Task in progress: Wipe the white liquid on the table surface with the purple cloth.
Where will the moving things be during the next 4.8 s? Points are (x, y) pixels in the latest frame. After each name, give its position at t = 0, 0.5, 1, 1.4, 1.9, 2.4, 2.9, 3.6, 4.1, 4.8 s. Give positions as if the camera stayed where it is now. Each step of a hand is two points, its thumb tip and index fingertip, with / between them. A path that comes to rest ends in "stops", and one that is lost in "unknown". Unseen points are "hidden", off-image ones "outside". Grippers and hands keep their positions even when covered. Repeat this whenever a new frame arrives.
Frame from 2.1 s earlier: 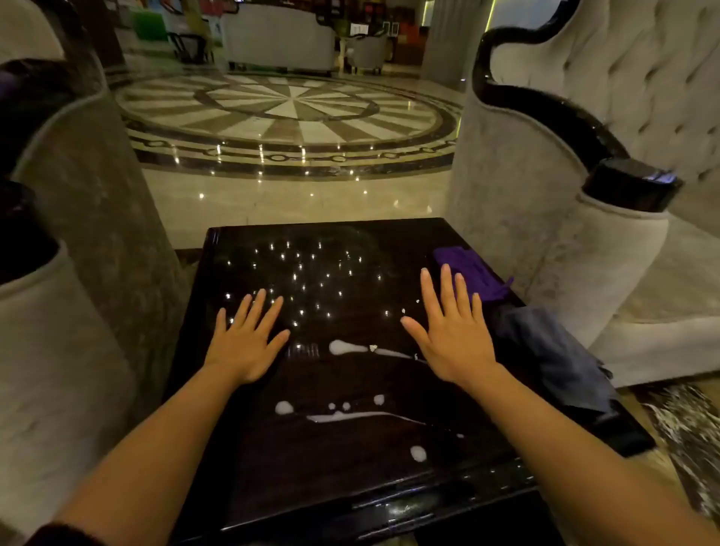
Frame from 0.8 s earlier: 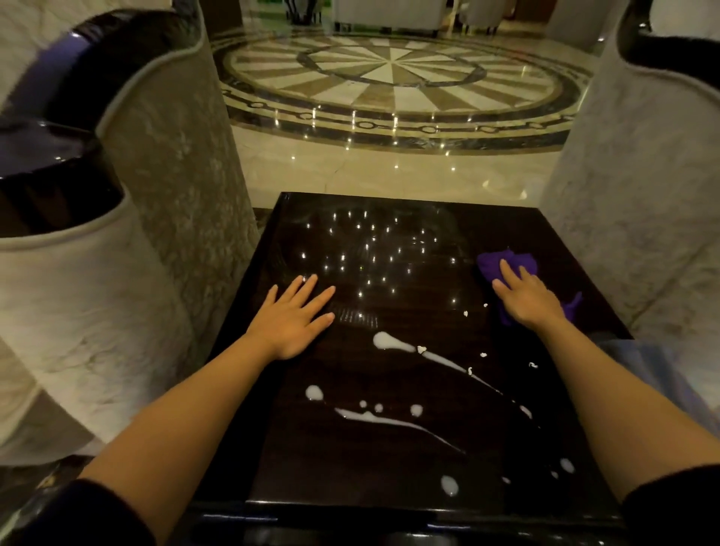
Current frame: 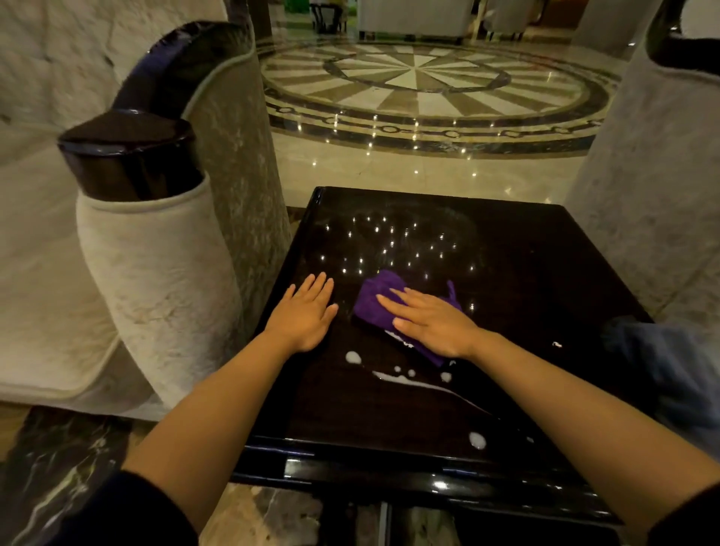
purple cloth: (396, 311) (379, 358) (448, 437) (501, 500) (630, 434) (572, 353) (526, 386) outside (658, 452) (599, 491)
left hand: (334, 303)/(327, 275) (332, 320)/(330, 290) (342, 323)/(328, 291) stops
right hand: (391, 319)/(378, 293) (378, 368)/(355, 344) (440, 443)/(410, 404) (501, 499)/(457, 461) (566, 369)/(547, 323) (545, 329)/(544, 304) (498, 355)/(484, 329) (475, 486)/(447, 456) (603, 391)/(591, 356) (555, 420)/(547, 380)

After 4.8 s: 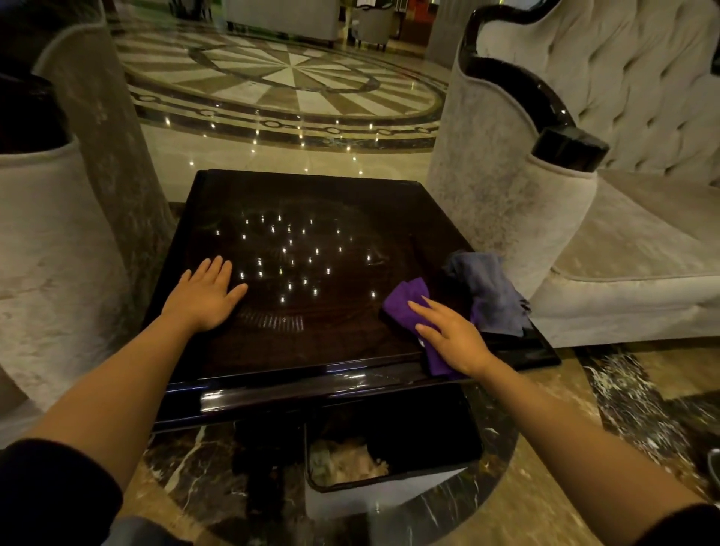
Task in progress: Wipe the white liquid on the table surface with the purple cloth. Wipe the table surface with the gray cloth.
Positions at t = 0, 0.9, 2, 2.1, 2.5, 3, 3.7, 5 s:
purple cloth: (419, 317) (350, 393) (375, 383) (367, 391) (378, 423) (405, 355) (441, 199) (443, 220)
left hand: (242, 284)/(223, 258) (242, 283)/(225, 257) (242, 283)/(225, 257) (242, 282)/(224, 257) (243, 282)/(225, 257) (245, 282)/(227, 256) (272, 257)/(265, 235) (296, 228)/(287, 195)
right hand: (416, 323)/(409, 298) (366, 408)/(341, 388) (379, 402)/(366, 372) (376, 412)/(354, 382) (387, 488)/(355, 455) (417, 387)/(388, 358) (437, 210)/(430, 194) (433, 213)/(443, 180)

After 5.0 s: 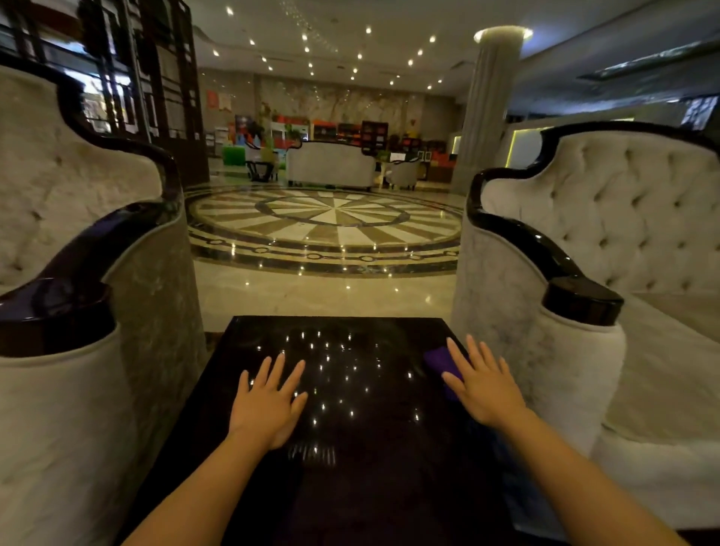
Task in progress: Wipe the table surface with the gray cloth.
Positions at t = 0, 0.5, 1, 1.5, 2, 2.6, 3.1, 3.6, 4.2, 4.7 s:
gray cloth: (512, 467) (500, 450) (452, 401) (381, 383) (352, 424) outside (413, 401) (418, 454) outside (481, 440)
left hand: (301, 388)/(296, 353) (252, 468)/(250, 426) (249, 472)/(246, 435) (252, 473)/(250, 438) (252, 475)/(249, 439) (251, 473)/(247, 437) (249, 474)/(247, 435) (250, 475)/(248, 437) (249, 475)/(245, 438) (242, 480)/(239, 443)
right hand: (443, 369)/(450, 334) (488, 450)/(500, 418) (452, 396)/(446, 377) (362, 386)/(372, 363) (333, 440)/(327, 415) outside (410, 408)/(412, 378) (407, 475)/(399, 439) outside/(392, 515) (479, 444)/(480, 424)

